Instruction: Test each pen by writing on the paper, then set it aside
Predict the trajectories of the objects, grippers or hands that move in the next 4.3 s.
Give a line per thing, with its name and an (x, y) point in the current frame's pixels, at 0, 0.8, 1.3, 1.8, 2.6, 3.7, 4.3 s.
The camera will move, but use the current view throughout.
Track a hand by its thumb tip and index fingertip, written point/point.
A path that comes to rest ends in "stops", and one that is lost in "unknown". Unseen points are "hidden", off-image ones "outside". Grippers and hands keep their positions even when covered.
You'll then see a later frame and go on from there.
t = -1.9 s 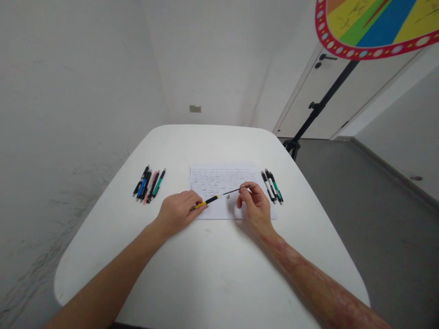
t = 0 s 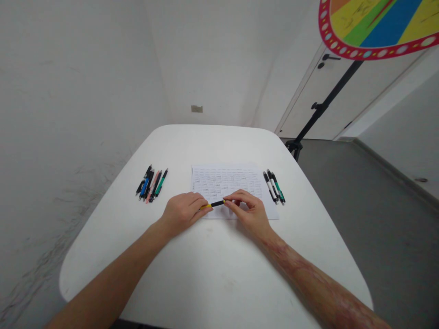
yellow pen with black grip: (207, 207) (205, 204) (207, 205) (210, 208) (212, 209) (220, 200) (238, 184)
small silver pen tip: hidden (231, 195) (227, 199) (228, 206) hidden hidden hidden
left hand: (210, 208)/(207, 207) (209, 206)/(205, 204) (210, 207)/(207, 206) (214, 210)/(209, 209) (214, 210)/(210, 209) (209, 206)/(209, 201) (205, 201)/(205, 194)
right hand: (224, 202)/(223, 201) (233, 196)/(231, 195) (228, 201)/(227, 200) (227, 201)/(234, 213) (228, 204)/(235, 214) (238, 193)/(233, 198) (236, 191)/(231, 182)

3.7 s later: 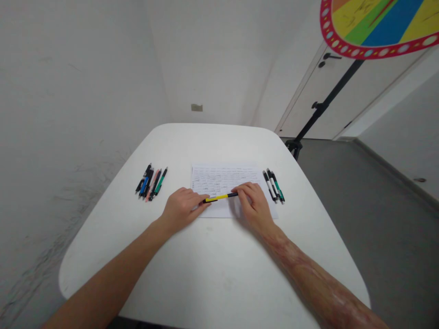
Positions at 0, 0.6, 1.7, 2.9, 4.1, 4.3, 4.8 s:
yellow pen with black grip: (219, 198) (238, 182) (251, 183) (248, 190) (249, 191) (249, 191) (246, 193)
left hand: (209, 204)/(208, 200) (205, 199)/(205, 193) (207, 215)/(208, 193) (207, 215)/(207, 193) unknown
right hand: (238, 191)/(233, 197) (235, 189)/(231, 181) (260, 166)/(260, 185) (249, 170)/(239, 180) (233, 193)/(232, 192) (233, 194)/(235, 195) (232, 195)/(236, 198)

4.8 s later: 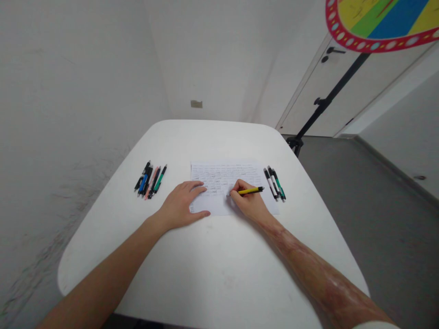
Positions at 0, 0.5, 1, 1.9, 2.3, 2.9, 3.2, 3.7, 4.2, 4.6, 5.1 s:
yellow pen with black grip: (247, 191) (247, 190) (248, 191) (247, 190) (247, 190) (247, 189) (247, 190) (285, 178) (282, 181) stops
left hand: (208, 213)/(208, 190) (208, 213)/(207, 190) (208, 213)/(208, 190) (207, 213)/(207, 190) (207, 213)/(207, 190) (205, 213)/(206, 190) (203, 212)/(205, 191) (200, 211)/(202, 190) (200, 211)/(203, 189) (172, 176)/(165, 175) (163, 176)/(161, 178)
right hand: (233, 193)/(236, 196) (234, 192)/(238, 195) (234, 192)/(239, 195) (235, 191)/(240, 195) (235, 191)/(242, 196) (232, 187)/(233, 186) (245, 201)/(239, 177) (278, 185)/(275, 162) (281, 181)/(276, 172) (280, 179)/(281, 171) (286, 176)/(286, 169)

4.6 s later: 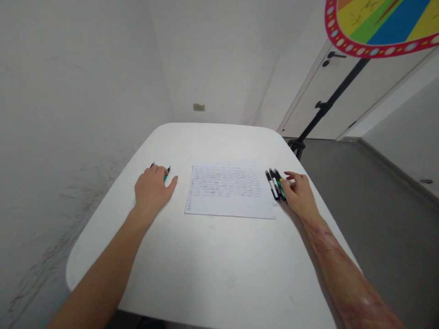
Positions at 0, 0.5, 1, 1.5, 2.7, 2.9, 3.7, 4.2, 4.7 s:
green pen with black grip: (164, 180) (166, 180) (165, 180) (201, 183) (213, 202) (212, 201) (211, 202) stops
small silver pen tip: hidden hidden hidden (215, 171) (230, 198) (229, 199) (227, 199) (227, 199) (234, 197)
left hand: (177, 178)/(170, 176) (168, 177)/(165, 180) (167, 179)/(163, 177) (196, 185)/(195, 184) (215, 203)/(213, 204) (216, 204)/(211, 201) stops
right hand: (282, 181)/(283, 173) (288, 179)/(288, 172) (283, 179)/(281, 173) (263, 183)/(259, 183) (230, 199)/(230, 205) (229, 200)/(227, 203) (228, 201)/(224, 200) (228, 201)/(224, 200) (232, 199)/(230, 201)

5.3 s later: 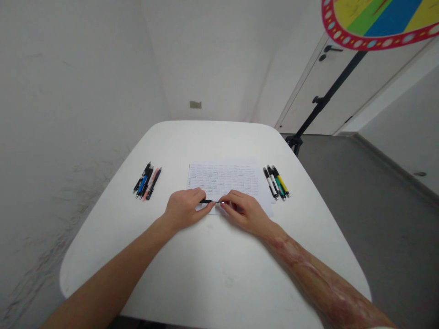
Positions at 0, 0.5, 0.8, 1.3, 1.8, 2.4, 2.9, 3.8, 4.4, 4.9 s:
green pen with black grip: (200, 201) (196, 200) (196, 200) (199, 203) (199, 203) (192, 192) (191, 202) (194, 208) stops
thin black ink refill: (216, 202) (214, 200) (214, 200) (217, 203) (217, 203) (230, 188) (223, 195) (217, 190) (212, 194) (211, 195)
small silver pen tip: (223, 203) (239, 194) (240, 195) hidden hidden (241, 195) stops
small metal pen spring: hidden hidden hidden hidden hidden hidden hidden (236, 185) (225, 197) (235, 201)
left hand: (213, 203)/(202, 203) (209, 200)/(198, 203) (210, 200)/(199, 203) (212, 204)/(201, 206) (213, 204)/(202, 206) (197, 190)/(197, 190) (199, 190)/(191, 201) (205, 197)/(202, 202) (212, 207)/(203, 213) (188, 185)/(189, 183)
right hand: (222, 206)/(218, 205) (238, 196)/(245, 202) (237, 195)/(245, 199) (224, 204)/(223, 206) (225, 203)/(222, 204) (245, 188)/(242, 192) (237, 193)/(235, 197) (241, 188)/(240, 191) (224, 201)/(228, 205) (252, 183)/(246, 184)

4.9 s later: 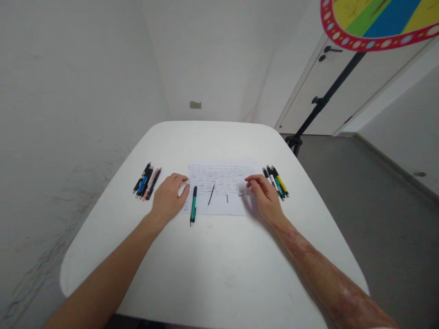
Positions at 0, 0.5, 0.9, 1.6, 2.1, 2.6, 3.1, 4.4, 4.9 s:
green pen with black grip: (193, 206) (193, 206) (193, 206) (193, 206) (193, 206) (193, 206) (193, 206) (194, 205) (201, 200)
thin black ink refill: (211, 195) (211, 195) (211, 195) (210, 198) (214, 181) (216, 196) (218, 198) (224, 195) (238, 187)
left hand: (187, 185)/(188, 183) (187, 186)/(189, 184) (193, 184)/(191, 184) (214, 194)/(208, 191) (209, 187)/(207, 187) (209, 198)/(210, 201) (212, 200)/(212, 203) (197, 196)/(187, 199) (205, 201)/(201, 202)
right hand: (251, 182)/(245, 183) (248, 183)/(244, 182) (247, 198)/(240, 191) (235, 198)/(237, 199) (235, 194)/(233, 194) (228, 191)/(230, 191) (226, 193)/(229, 191) (230, 190)/(228, 192) (246, 183)/(246, 185)

